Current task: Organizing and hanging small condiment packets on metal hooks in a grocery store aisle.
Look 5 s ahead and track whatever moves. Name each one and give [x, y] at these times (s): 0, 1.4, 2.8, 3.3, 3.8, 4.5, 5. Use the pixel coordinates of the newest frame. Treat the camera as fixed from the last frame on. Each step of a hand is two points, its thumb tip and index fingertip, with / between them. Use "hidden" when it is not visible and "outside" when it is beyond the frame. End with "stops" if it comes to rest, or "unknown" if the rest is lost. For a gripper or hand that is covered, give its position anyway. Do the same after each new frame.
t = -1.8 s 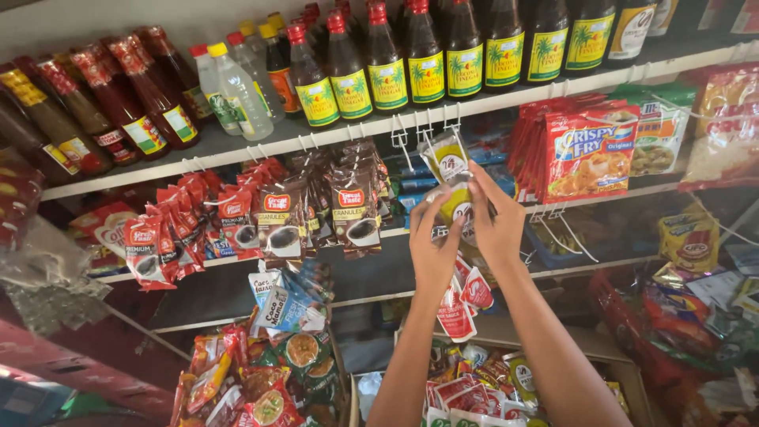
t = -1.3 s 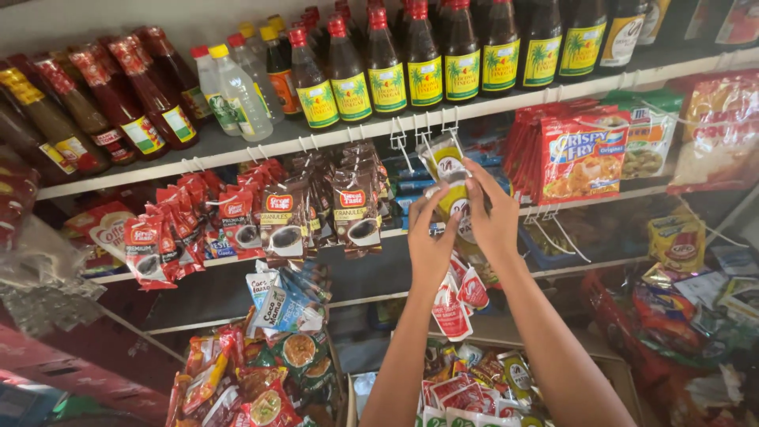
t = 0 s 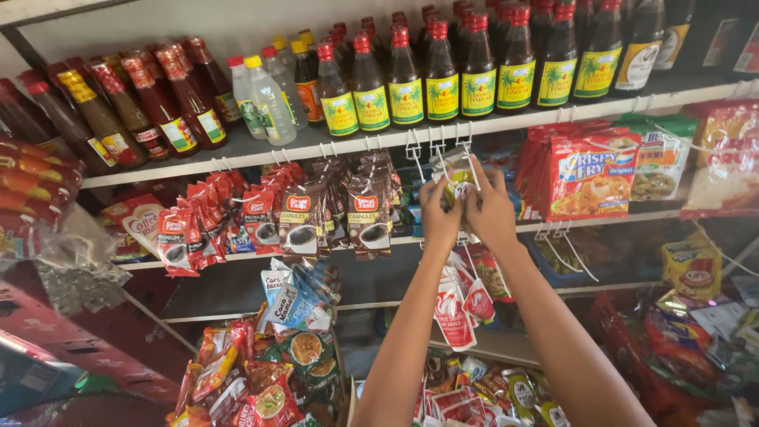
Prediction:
yellow patis sachet: [459, 181] hidden hidden hidden hidden hidden [444, 193]
yellow patis sachet: hidden outside outside outside outside outside [537, 423]
left hand: [463, 196]/[451, 172] outside outside outside outside outside outside/[524, 388]
right hand: [470, 189]/[473, 153] outside outside outside outside outside [548, 385]/[533, 388]

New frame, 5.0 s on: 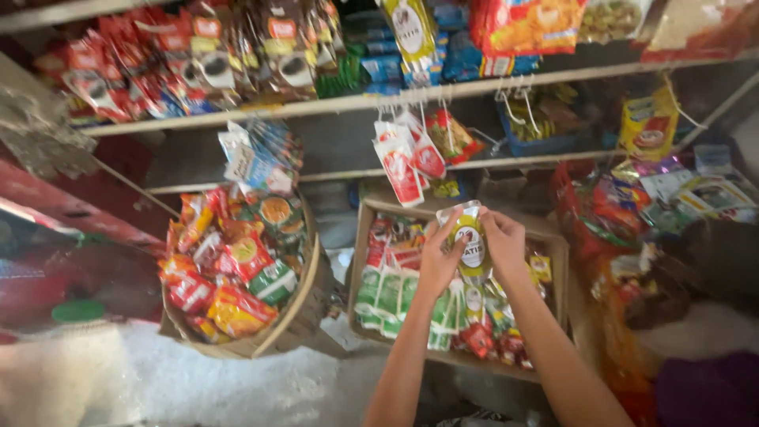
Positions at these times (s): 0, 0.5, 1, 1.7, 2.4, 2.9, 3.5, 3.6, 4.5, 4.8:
yellow patis sachet: [470, 243] [407, 111] [400, 73] [404, 53] [397, 17] stops
yellow patis sachet: [523, 293] [523, 293] [523, 293] [523, 293] [523, 293] [523, 293] [523, 293] [523, 293] [512, 285] [497, 254]
left hand: [467, 242]/[459, 211] [399, 112]/[382, 68] [394, 76]/[377, 29] [399, 52]/[384, 4] [442, 146]/[435, 121] [476, 286]/[471, 262] [479, 332]/[478, 333] [482, 333]/[482, 333] [506, 258]/[503, 257] [501, 228]/[496, 221]
right hand: [485, 213]/[473, 218] [411, 63]/[417, 43] [402, 23]/[403, 11] [405, 11]/outside [450, 146]/[446, 112] [489, 284]/[487, 266] [506, 332]/[504, 317] [509, 326]/[509, 309] [526, 287]/[529, 273] [519, 225]/[519, 220]

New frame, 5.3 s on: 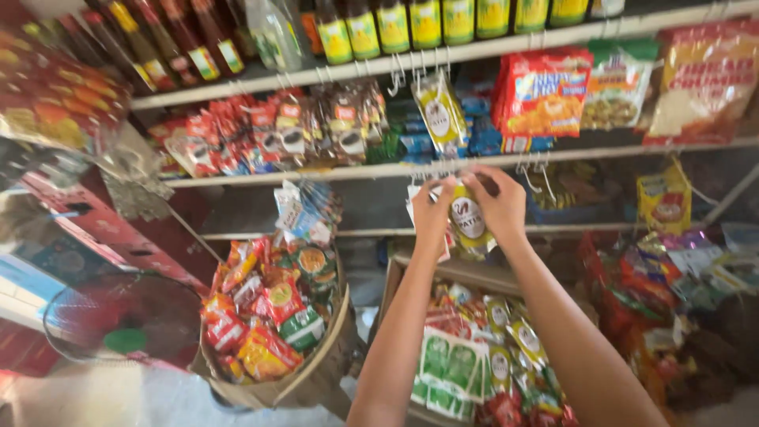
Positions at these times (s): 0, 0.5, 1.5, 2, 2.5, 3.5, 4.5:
yellow patis sachet: [467, 217] [436, 147] [436, 150] [438, 150] [433, 120] [429, 108] [439, 132]
left hand: [451, 183]/[449, 184] [414, 112]/[415, 116] [416, 117]/[417, 124] [419, 118]/[418, 124] [426, 115]/[406, 103] [430, 121]/[432, 85] [463, 239]/[464, 203]
right hand: [466, 177]/[468, 172] [433, 111]/[436, 99] [432, 114]/[430, 99] [435, 115]/[436, 101] [433, 125]/[435, 100] [433, 121]/[438, 85] [474, 238]/[473, 204]

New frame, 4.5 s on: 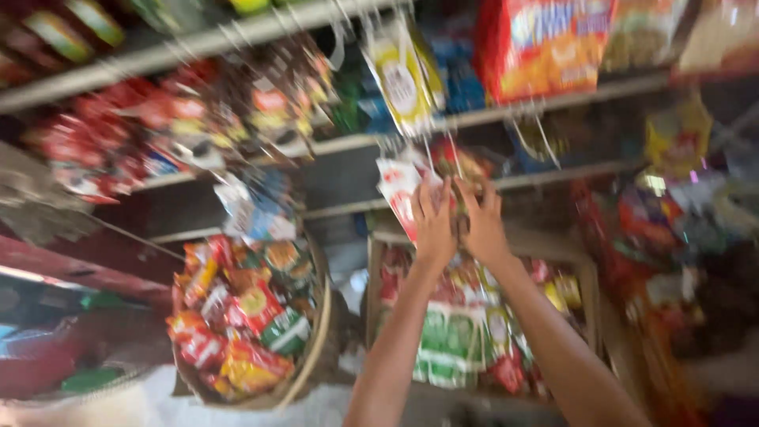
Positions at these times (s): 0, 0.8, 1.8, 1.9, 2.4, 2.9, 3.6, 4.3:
yellow patis sachet: hidden [499, 313] [499, 313] [499, 313] [506, 310] [510, 312] [501, 310] [474, 262]
left hand: [451, 219]/[448, 177] [491, 353]/[487, 324] [507, 360]/[501, 339] [507, 359]/[502, 340] [500, 332]/[505, 333] [513, 314]/[504, 301] [502, 308]/[500, 304] [474, 283]/[478, 279]
right hand: [464, 217]/[460, 178] [527, 366]/[523, 331] [510, 332]/[500, 321] [508, 332]/[499, 323] [523, 331]/[517, 323] [535, 327]/[527, 323] [520, 296]/[508, 295] [480, 302]/[483, 275]

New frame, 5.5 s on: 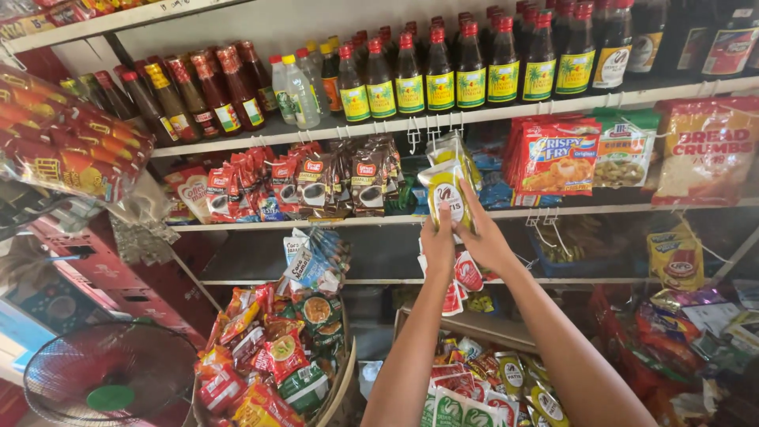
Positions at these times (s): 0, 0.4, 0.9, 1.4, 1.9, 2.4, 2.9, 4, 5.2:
yellow patis sachet: [447, 200] [445, 200] [446, 197] [449, 194] [448, 192] [452, 180] [456, 173] hidden hidden
left hand: [443, 205]/[452, 210] [442, 205]/[450, 208] [443, 202]/[453, 206] [444, 199]/[456, 202] [443, 200]/[455, 197] [451, 190]/[460, 192] [464, 216]/[467, 220] outside outside/[534, 424]
right hand: [452, 226]/[462, 178] [453, 226]/[463, 180] [455, 225]/[465, 179] [452, 216]/[463, 170] [443, 205]/[464, 160] [451, 193]/[468, 146] [466, 214]/[482, 174] outside outside

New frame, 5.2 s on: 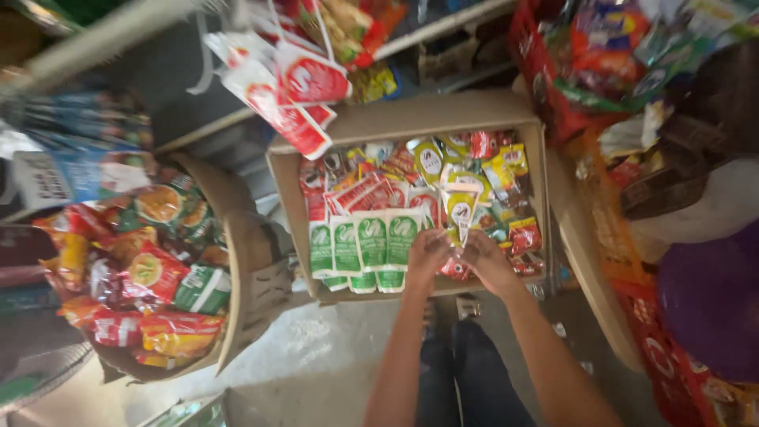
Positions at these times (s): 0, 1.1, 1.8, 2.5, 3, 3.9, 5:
yellow patis sachet: [460, 208] [433, 244] [420, 262] [413, 267] [205, 195] outside outside
left hand: [448, 241]/[443, 231] [426, 277]/[427, 275] [433, 301]/[418, 269] [413, 304]/[406, 274] [221, 270]/[109, 209] outside outside
right hand: [458, 248]/[457, 236] [456, 250]/[454, 254] [435, 282]/[429, 273] [424, 281]/[416, 281] [192, 250]/[147, 189] outside outside

